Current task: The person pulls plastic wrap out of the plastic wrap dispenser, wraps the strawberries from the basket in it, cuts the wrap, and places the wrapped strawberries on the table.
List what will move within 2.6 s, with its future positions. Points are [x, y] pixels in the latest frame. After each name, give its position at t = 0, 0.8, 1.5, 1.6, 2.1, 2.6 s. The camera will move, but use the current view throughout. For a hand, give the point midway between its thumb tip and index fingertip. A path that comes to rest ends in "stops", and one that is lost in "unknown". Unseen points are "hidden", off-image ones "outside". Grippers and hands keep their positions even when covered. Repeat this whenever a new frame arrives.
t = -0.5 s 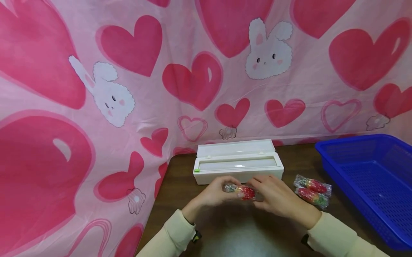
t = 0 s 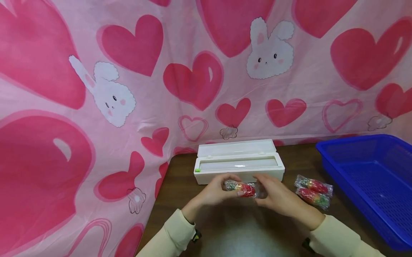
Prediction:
left hand: [242, 189] [242, 188] [245, 193] [245, 193] [245, 193] [247, 198]
right hand: [253, 190] [250, 188] [250, 197] [250, 197] [247, 196] [250, 199]

